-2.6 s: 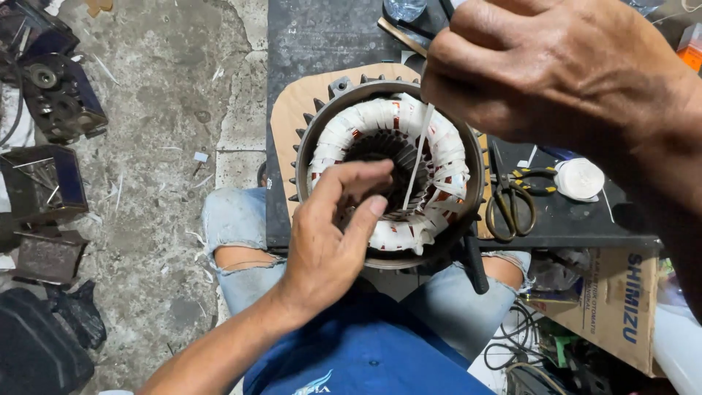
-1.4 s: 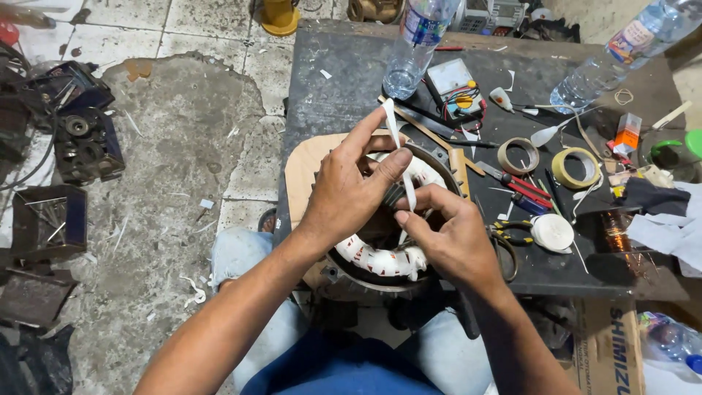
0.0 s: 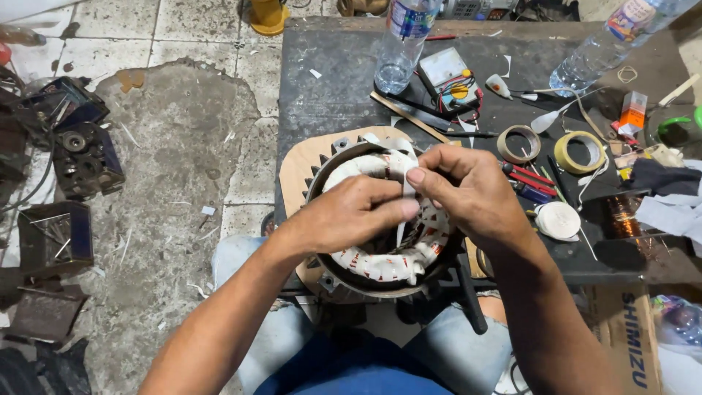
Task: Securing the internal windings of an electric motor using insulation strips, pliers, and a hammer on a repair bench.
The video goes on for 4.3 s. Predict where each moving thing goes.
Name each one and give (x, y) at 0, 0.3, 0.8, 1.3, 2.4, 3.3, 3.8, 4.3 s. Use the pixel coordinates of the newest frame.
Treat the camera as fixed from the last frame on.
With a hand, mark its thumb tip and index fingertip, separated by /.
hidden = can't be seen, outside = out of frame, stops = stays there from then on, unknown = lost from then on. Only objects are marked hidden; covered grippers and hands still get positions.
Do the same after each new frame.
white insulation strip: (407, 187) (402, 204) (398, 198) (397, 193) (393, 187) stops
black-handled hammer: (467, 294) (467, 294) (466, 262) (479, 233) (580, 234) (435, 247) (464, 289) (454, 315)
left hand: (410, 198)/(413, 207) (422, 188)/(418, 198) (402, 170)/(403, 176) (409, 154)/(387, 170) (403, 130)/(378, 155) (398, 128)/(371, 152) stops
right hand: (413, 174)/(410, 180) (470, 162)/(468, 161) (456, 266)/(463, 252) (477, 244)/(476, 238) (550, 298)/(548, 305) (461, 262)/(433, 219) (526, 332)/(467, 278) (491, 342)/(465, 307)

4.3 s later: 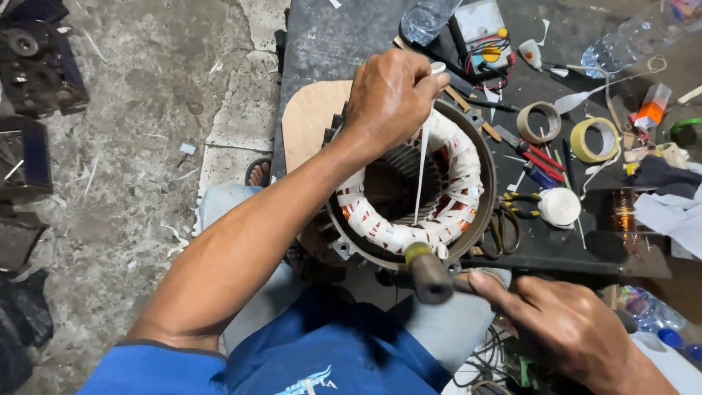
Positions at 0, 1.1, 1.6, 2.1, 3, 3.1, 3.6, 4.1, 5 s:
black-handled hammer: (474, 289) (553, 212) (468, 263) hidden hidden hidden hidden (459, 272) (459, 272)
right hand: (507, 318)/(488, 283) (549, 241)/(565, 202) (491, 229)/(493, 217) (423, 246)/(454, 254) (440, 257)/(459, 258) (444, 261)/(460, 261) (438, 267)/(456, 274) (418, 323)/(429, 315) (524, 230)/(517, 181)

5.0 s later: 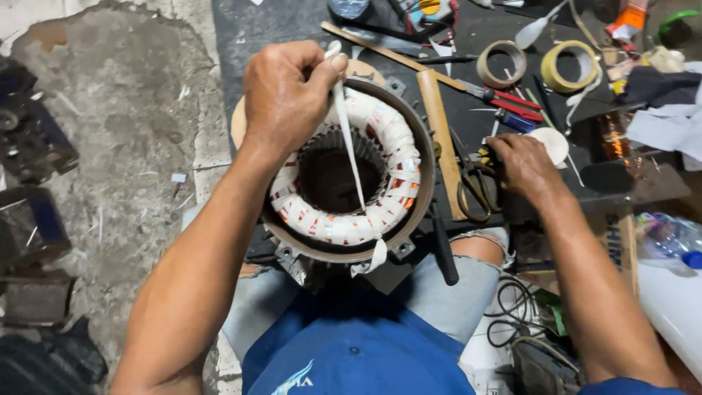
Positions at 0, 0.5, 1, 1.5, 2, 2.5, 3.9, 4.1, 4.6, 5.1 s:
yellow-and-black needle-nose pliers: (486, 158) (524, 147) (453, 234) (439, 238) (457, 236) (453, 237) (447, 233) (453, 240) (454, 231) (449, 242)
right hand: (511, 184)/(490, 136) (535, 156)/(531, 142) (472, 225)/(461, 202) (452, 229)/(449, 200) (484, 221)/(459, 190) (472, 210)/(465, 199) (465, 207)/(451, 194) (474, 206)/(457, 193) (467, 210)/(456, 185) (474, 215)/(463, 215)

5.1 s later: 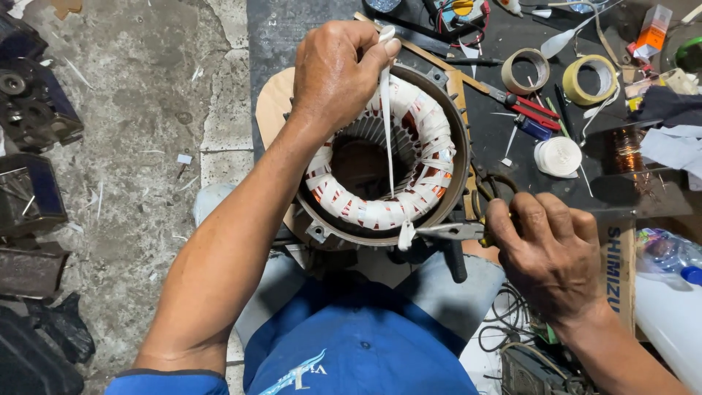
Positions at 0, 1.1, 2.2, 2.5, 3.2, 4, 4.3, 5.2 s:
yellow-and-black needle-nose pliers: (484, 233) (483, 231) (482, 229) (524, 227) (436, 237) (437, 226) (469, 244) (486, 240)
right hand: (509, 209)/(498, 208) (506, 234)/(499, 200) (499, 229)/(499, 199) (544, 251)/(527, 205) (447, 243)/(441, 234) (439, 237)/(438, 224) (451, 256)/(437, 225) (516, 257)/(482, 209)

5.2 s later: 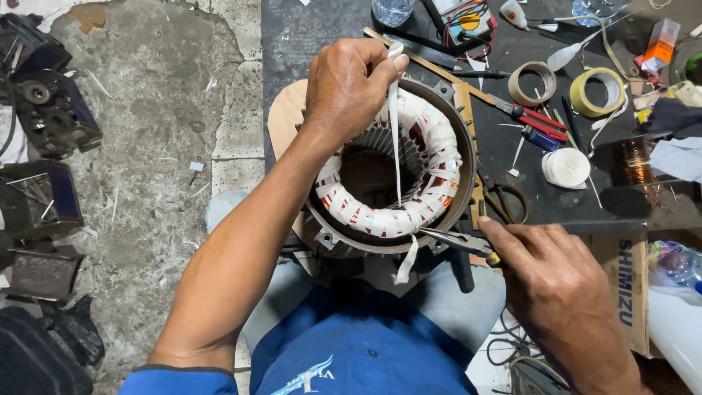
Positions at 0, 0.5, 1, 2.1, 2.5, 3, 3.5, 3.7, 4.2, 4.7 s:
yellow-and-black needle-nose pliers: (488, 249) (484, 251) (474, 248) (480, 255) (479, 250) (500, 234) (480, 239) (472, 245) (457, 255) (490, 244)
right hand: (519, 267)/(484, 219) (520, 264)/(490, 216) (496, 248)/(477, 231) (501, 262)/(491, 228) (507, 258)/(486, 235) (510, 250)/(496, 208) (498, 250)/(483, 210) (480, 255)/(479, 218) (473, 260)/(482, 243) (491, 263)/(483, 242)

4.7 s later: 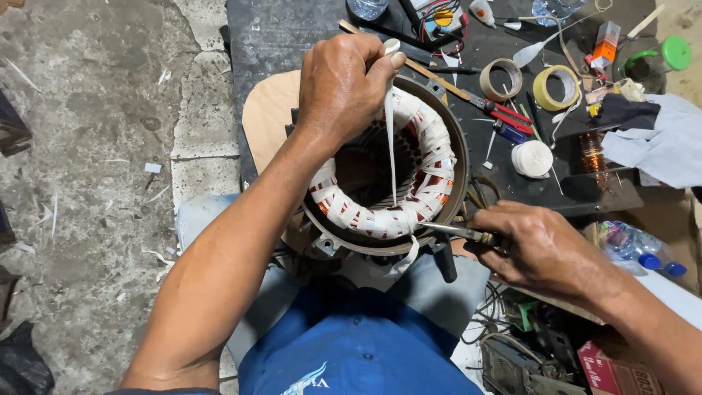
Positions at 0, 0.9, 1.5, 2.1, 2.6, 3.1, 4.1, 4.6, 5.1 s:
yellow-and-black needle-nose pliers: (483, 237) (473, 242) (476, 232) (477, 235) (475, 229) (483, 228) (476, 238) (500, 225) (476, 224)
right hand: (484, 255)/(476, 235) (501, 248)/(479, 219) (465, 256)/(494, 231) (483, 236)/(487, 234) (483, 244)/(478, 226) (483, 245)/(498, 240) (479, 240)/(472, 234) (501, 243)/(486, 224) (472, 245)/(500, 243)

